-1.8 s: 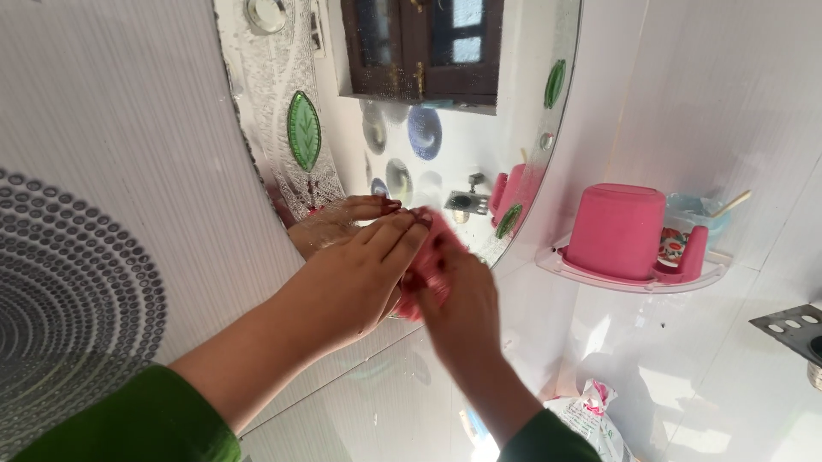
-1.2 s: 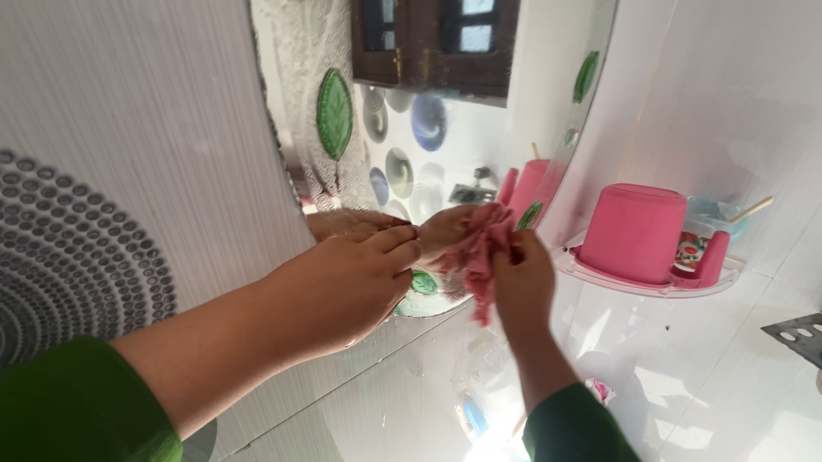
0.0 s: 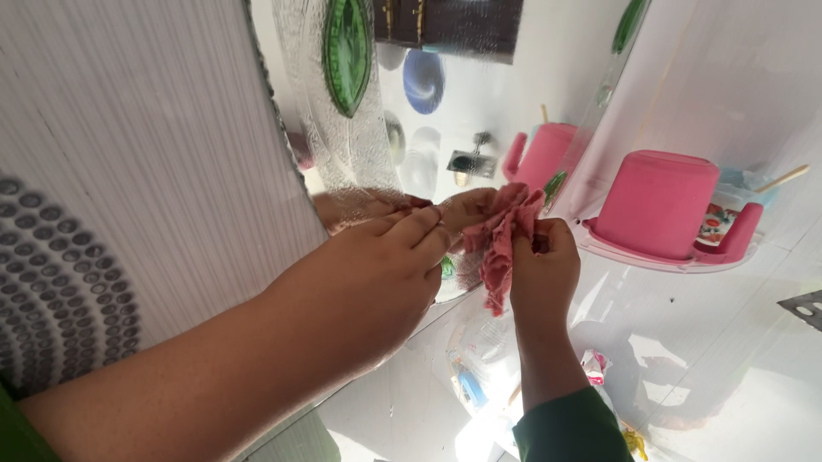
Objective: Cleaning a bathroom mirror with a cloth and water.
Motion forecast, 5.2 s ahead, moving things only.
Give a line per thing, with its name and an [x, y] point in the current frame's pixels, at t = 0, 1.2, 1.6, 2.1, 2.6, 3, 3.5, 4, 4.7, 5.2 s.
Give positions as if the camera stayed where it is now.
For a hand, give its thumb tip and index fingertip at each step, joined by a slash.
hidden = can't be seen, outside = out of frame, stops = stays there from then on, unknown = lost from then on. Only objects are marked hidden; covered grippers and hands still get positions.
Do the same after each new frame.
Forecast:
pink cloth: [510, 248] [498, 244] [483, 244] [484, 241] [492, 231] [487, 232] [463, 246] [485, 239] [494, 226] [473, 227]
right hand: [517, 229]/[523, 235] [509, 229]/[512, 232] [494, 233]/[498, 239] [486, 231]/[491, 228] [503, 228]/[505, 224] [500, 226]/[502, 228] [473, 240]/[479, 236] [497, 227]/[499, 229] [500, 217]/[505, 223] [492, 218]/[496, 227]

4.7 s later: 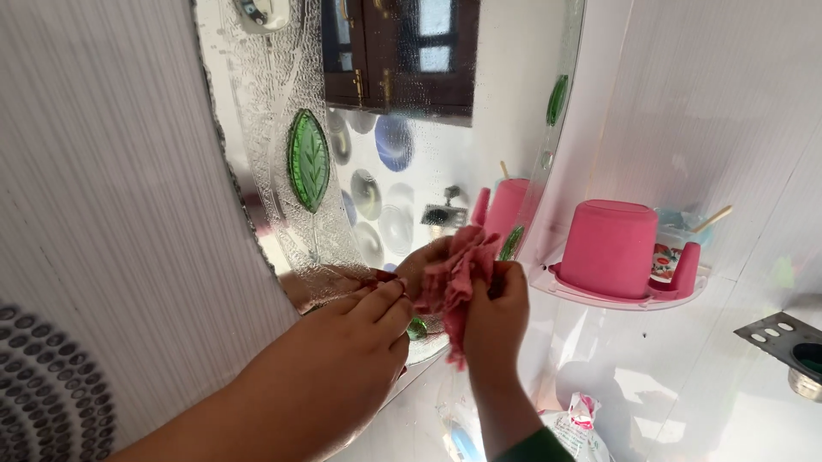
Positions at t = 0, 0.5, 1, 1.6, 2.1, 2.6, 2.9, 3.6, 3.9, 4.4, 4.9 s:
pink cloth: [466, 286] [446, 289] [477, 211] [427, 173] [405, 227] [546, 405] outside outside hidden hidden hidden
left hand: [378, 381]/[389, 341] [385, 377]/[397, 332] [383, 381]/[381, 354] [401, 385]/[391, 357] [405, 388]/[384, 364] outside/[431, 429] outside outside unknown
right hand: [471, 277]/[477, 282] [463, 279]/[468, 288] [487, 201]/[494, 186] [439, 184]/[452, 141] [428, 241]/[430, 200] [573, 355]/[547, 331] outside outside unknown

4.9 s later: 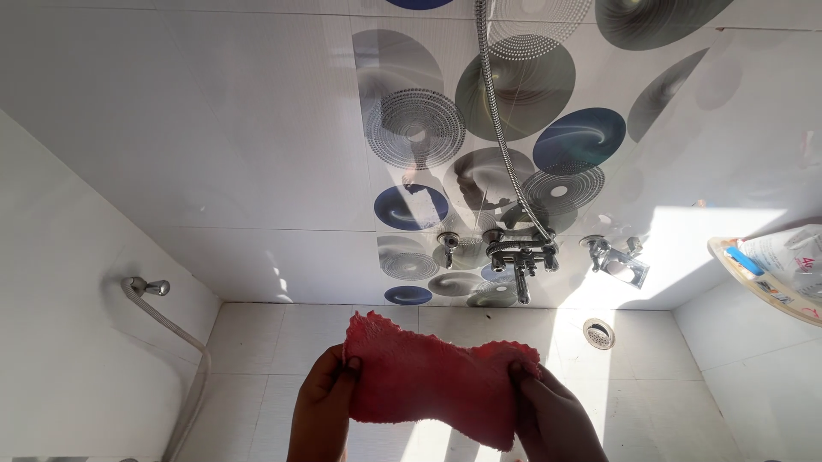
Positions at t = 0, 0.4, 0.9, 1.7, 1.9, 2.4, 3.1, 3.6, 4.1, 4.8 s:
pink cloth: [437, 381] [406, 378] [439, 420] [411, 405] [411, 365] [412, 369] [481, 345] [487, 294] [460, 303] [450, 292]
left hand: [352, 359]/[368, 350] [375, 377]/[389, 370] [427, 433]/[429, 429] [376, 396]/[382, 380] [329, 362]/[330, 358] [328, 355]/[332, 342] [468, 327]/[477, 322] [442, 281]/[446, 277] [446, 257]/[453, 238] [461, 256]/[451, 240]
right hand: [520, 374]/[506, 354] [500, 370]/[497, 365] [447, 396]/[436, 410] [440, 405]/[430, 405] [502, 360]/[482, 362] [530, 351]/[509, 345] [503, 326]/[470, 328] [483, 301]/[487, 283] [482, 293]/[468, 298] [466, 287]/[455, 286]

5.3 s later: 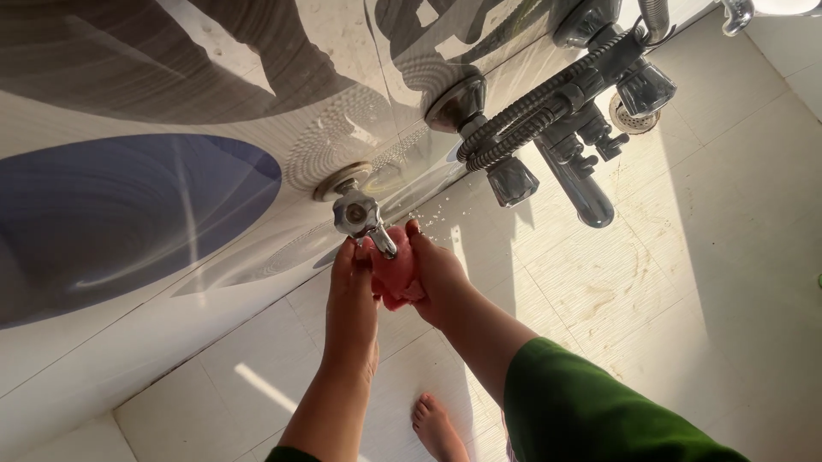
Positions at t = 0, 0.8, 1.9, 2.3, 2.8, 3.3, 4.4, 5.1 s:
pink cloth: [396, 272] [390, 258] [606, 223] [573, 212] [609, 232] [558, 252] [552, 263] [559, 256]
left hand: [358, 254]/[360, 238] [329, 254]/[341, 242] [494, 276]/[488, 253] [534, 278]/[524, 266] [535, 238]/[543, 234] [557, 238]/[546, 225] [562, 217]/[546, 214] [561, 224]/[560, 231]
right hand: [416, 222]/[390, 235] [410, 233]/[388, 234] [626, 170]/[614, 179] [581, 164]/[578, 178] [653, 202]/[621, 206] [587, 241]/[570, 233] [559, 226]/[536, 227] [588, 234]/[566, 242]

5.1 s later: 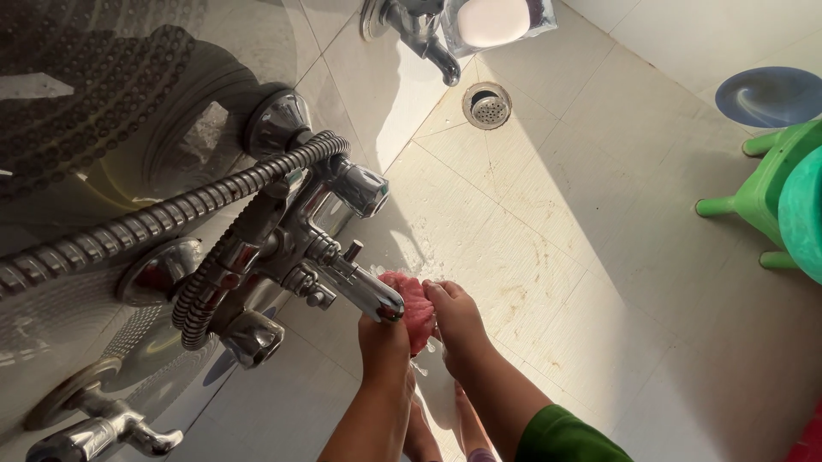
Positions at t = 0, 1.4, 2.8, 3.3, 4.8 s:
pink cloth: [411, 309] [430, 291] [398, 280] [397, 300] [405, 302]
left hand: [396, 283]/[406, 282] [306, 296]/[320, 284] [385, 277]/[391, 279] [386, 288]/[398, 288] [381, 280]/[385, 265]
right hand: [433, 277]/[420, 287] [532, 269]/[520, 264] [399, 275]/[390, 274] [401, 288]/[394, 281] [416, 288]/[411, 292]

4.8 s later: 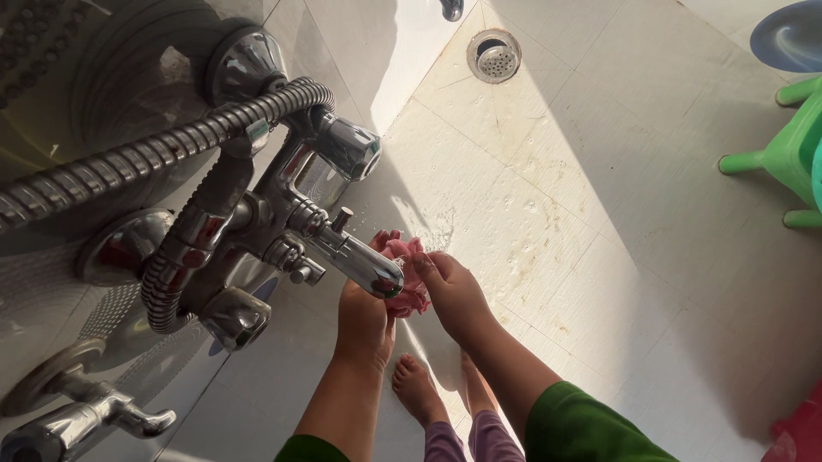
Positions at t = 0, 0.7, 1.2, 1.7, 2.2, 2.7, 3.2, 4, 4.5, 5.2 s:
pink cloth: [407, 276] [401, 263] [406, 259] [406, 271] [397, 254] [398, 251] [380, 246] [383, 246] [412, 278] [387, 262]
left hand: [381, 254]/[386, 237] [377, 266]/[388, 260] [374, 260]/[393, 245] [374, 263]/[381, 259] [391, 257]/[403, 249] [398, 265]/[414, 250] [393, 258]/[388, 241] [370, 246]/[384, 236] [404, 253]/[404, 248] [323, 264]/[352, 245]
right hand: [419, 261]/[414, 265] [454, 243]/[460, 245] [438, 249]/[419, 255] [416, 247]/[401, 247] [402, 243]/[385, 238] [404, 235]/[388, 221] [386, 250]/[374, 239] [406, 234]/[384, 241] [457, 245]/[434, 258] [379, 267]/[370, 247]

